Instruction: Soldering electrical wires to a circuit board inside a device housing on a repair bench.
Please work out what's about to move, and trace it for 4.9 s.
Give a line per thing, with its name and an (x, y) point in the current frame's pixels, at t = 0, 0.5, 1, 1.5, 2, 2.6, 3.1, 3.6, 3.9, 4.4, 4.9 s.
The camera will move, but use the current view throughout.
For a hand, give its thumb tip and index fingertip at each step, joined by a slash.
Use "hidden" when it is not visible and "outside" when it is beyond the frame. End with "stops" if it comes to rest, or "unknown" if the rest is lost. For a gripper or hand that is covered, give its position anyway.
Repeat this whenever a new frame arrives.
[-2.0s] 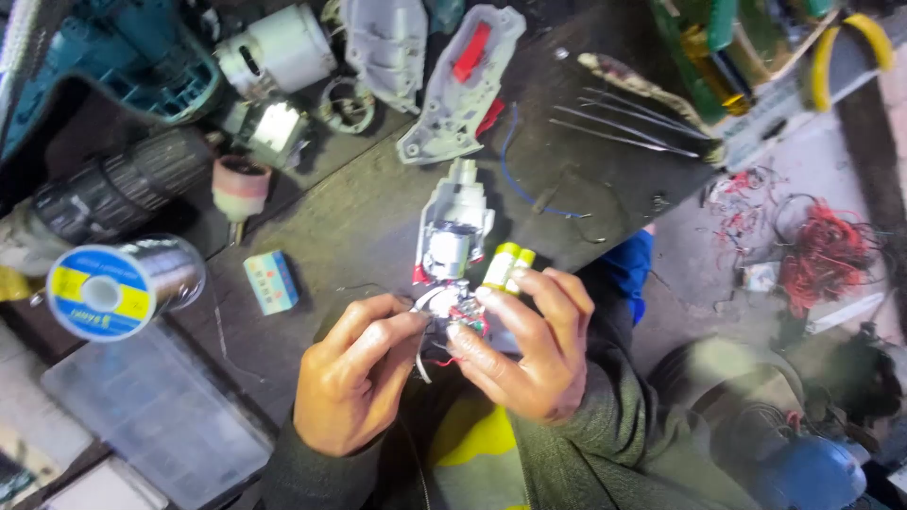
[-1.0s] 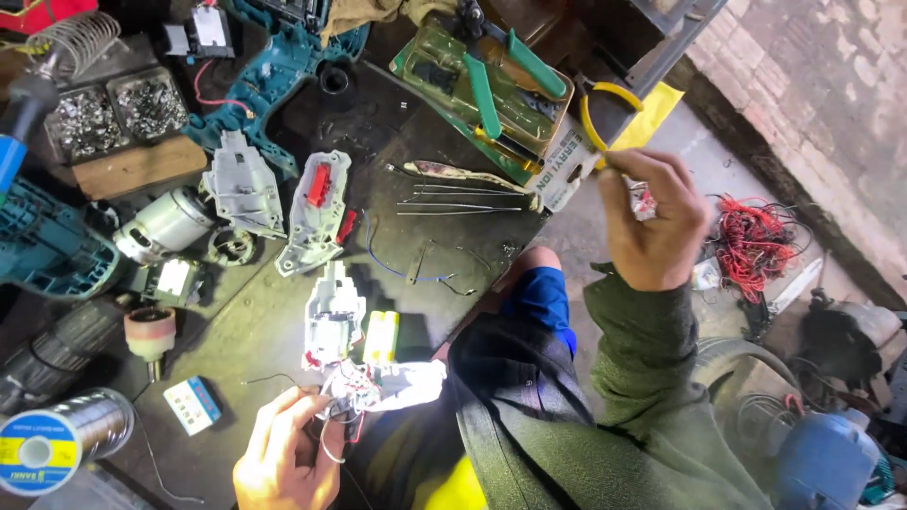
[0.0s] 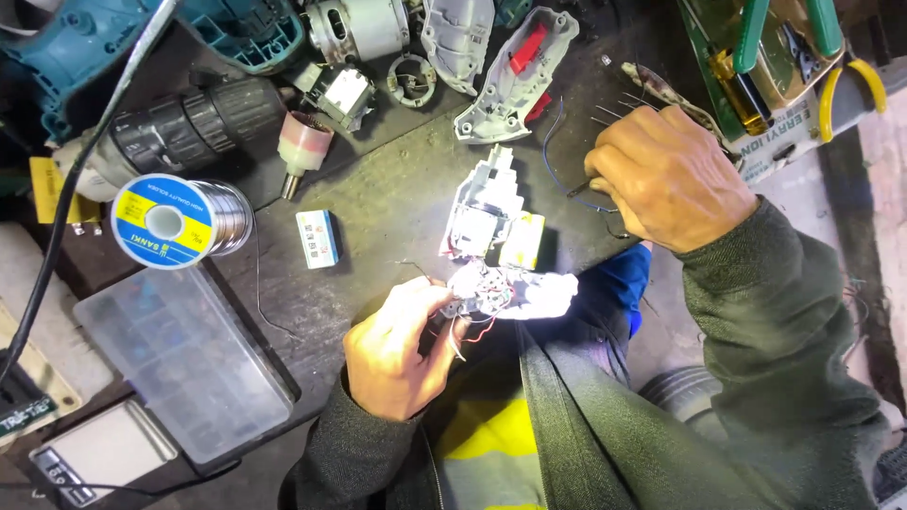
opened white power tool housing with motor, battery and circuit board: (493, 262) (488, 260) (466, 248) stops
small flat metal blade: (580, 187) (544, 242) (500, 310) (478, 309) hidden hidden hidden hidden hidden hidden hidden
right hand: (603, 165)/(603, 168) (590, 299)/(585, 313) (505, 324)/(515, 319) (479, 319)/(489, 307) (479, 302)/(483, 300) (479, 307)/(479, 300) (480, 304)/(479, 300) stops

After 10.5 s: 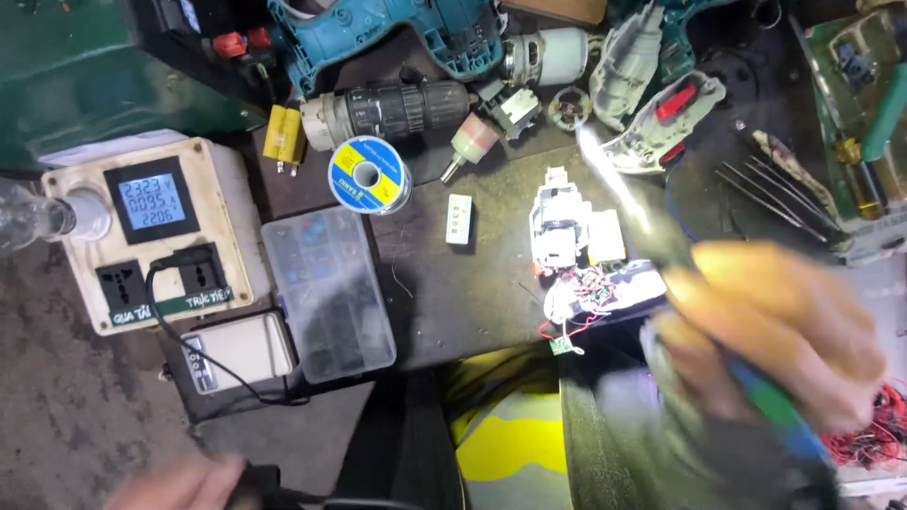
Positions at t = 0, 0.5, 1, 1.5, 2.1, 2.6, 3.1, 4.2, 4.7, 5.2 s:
blue-handled soldering iron: (716, 340) (828, 422) (750, 418) (745, 422) (680, 432) (662, 422) (680, 419) outside outside outside
solder wire spool with blue and yellow label: (370, 176) (370, 176) (370, 176) (370, 176) (413, 207) (431, 228) stops
small blue and white cardboard box: (459, 220) (459, 220) (459, 220) (459, 220) (468, 213) (478, 216) stops
left hand: (287, 505)/(293, 428) (397, 298)/(395, 271) (467, 342)/(441, 301) (447, 353)/(455, 318) (424, 228)/(390, 221) (501, 352)/(511, 317) (500, 363)/(509, 350) (491, 357)/(486, 352) unknown
right hand: (697, 310)/(698, 290) (834, 426)/(830, 425) (761, 443)/(748, 423) (755, 447)/(741, 431) (665, 456)/(669, 447) (634, 447)/(653, 438) (643, 432)/(670, 430) outside outside outside

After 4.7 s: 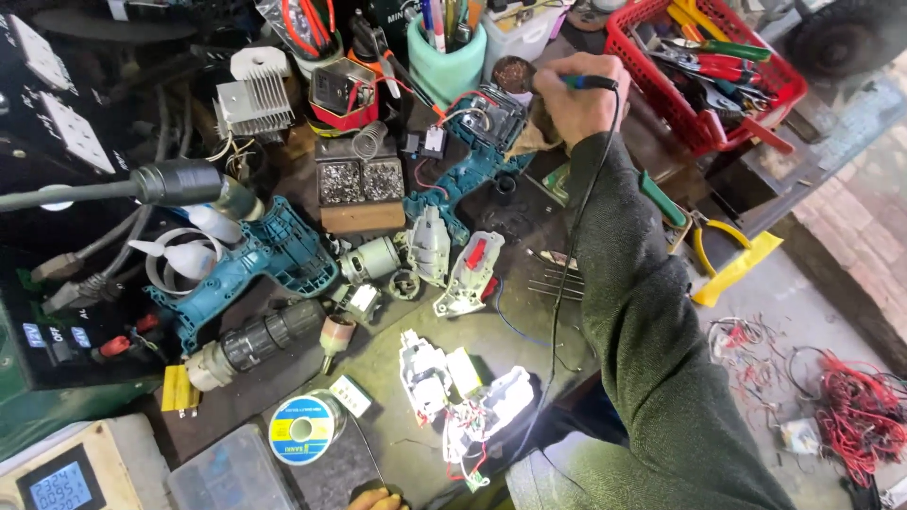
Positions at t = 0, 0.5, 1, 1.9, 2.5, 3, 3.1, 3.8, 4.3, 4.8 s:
blue-handled soldering iron: (567, 81) (544, 71) (454, 183) (386, 195) (391, 189) (395, 186) (395, 185) (521, 284) outside outside
right hand: (544, 75)/(540, 69) (511, 79)/(505, 76) (419, 190)/(427, 181) (353, 198)/(361, 195) (359, 188)/(370, 190) (366, 188)/(371, 184) (365, 184)/(372, 183) (516, 289)/(490, 269) outside outside

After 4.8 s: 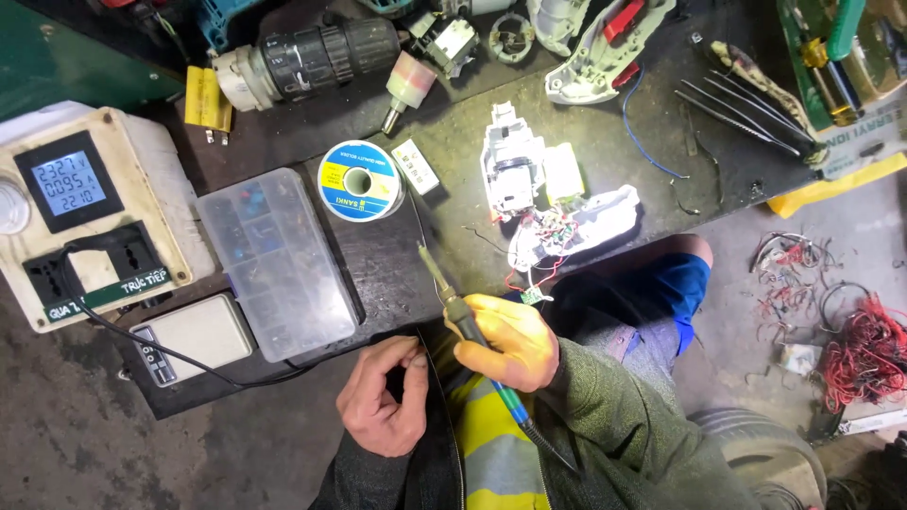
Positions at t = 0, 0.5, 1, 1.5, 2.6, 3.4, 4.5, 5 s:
blue-handled soldering iron: (482, 354) (508, 355) (504, 353) (565, 349) (842, 309) (687, 300) (672, 285) (659, 275)
solder wire spool with blue and yellow label: (361, 181) (361, 184) (347, 241) (362, 250) (331, 225) stops
left hand: (417, 357)/(415, 344) (393, 206)/(348, 140) (374, 253)/(325, 201) (370, 277)/(378, 216) (441, 222)/(436, 219) (501, 241)/(500, 237) (508, 237)/(509, 235) (507, 235)/(508, 233)
right hand: (458, 346)/(459, 337) (443, 353)/(488, 359) (483, 355)/(476, 328) (540, 349)/(532, 315) (849, 356)/(795, 290) (666, 309)/(666, 284) (641, 290)/(645, 272) (632, 273)/(632, 258)

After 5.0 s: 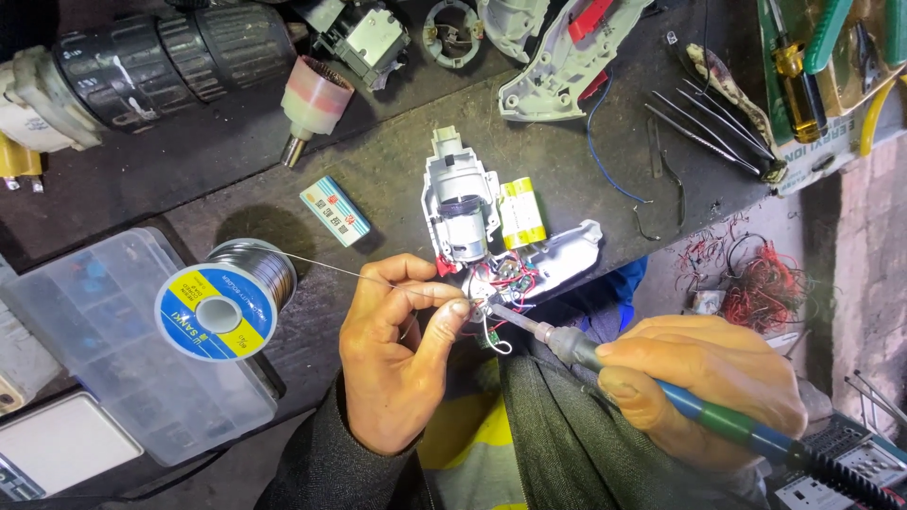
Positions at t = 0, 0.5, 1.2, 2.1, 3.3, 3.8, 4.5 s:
right hand: (614, 378)/(611, 352) (605, 376)/(603, 349) (595, 371)/(599, 347) (599, 371)/(600, 343) (605, 367)/(603, 340) (601, 367)/(599, 342) (617, 372)/(614, 343)

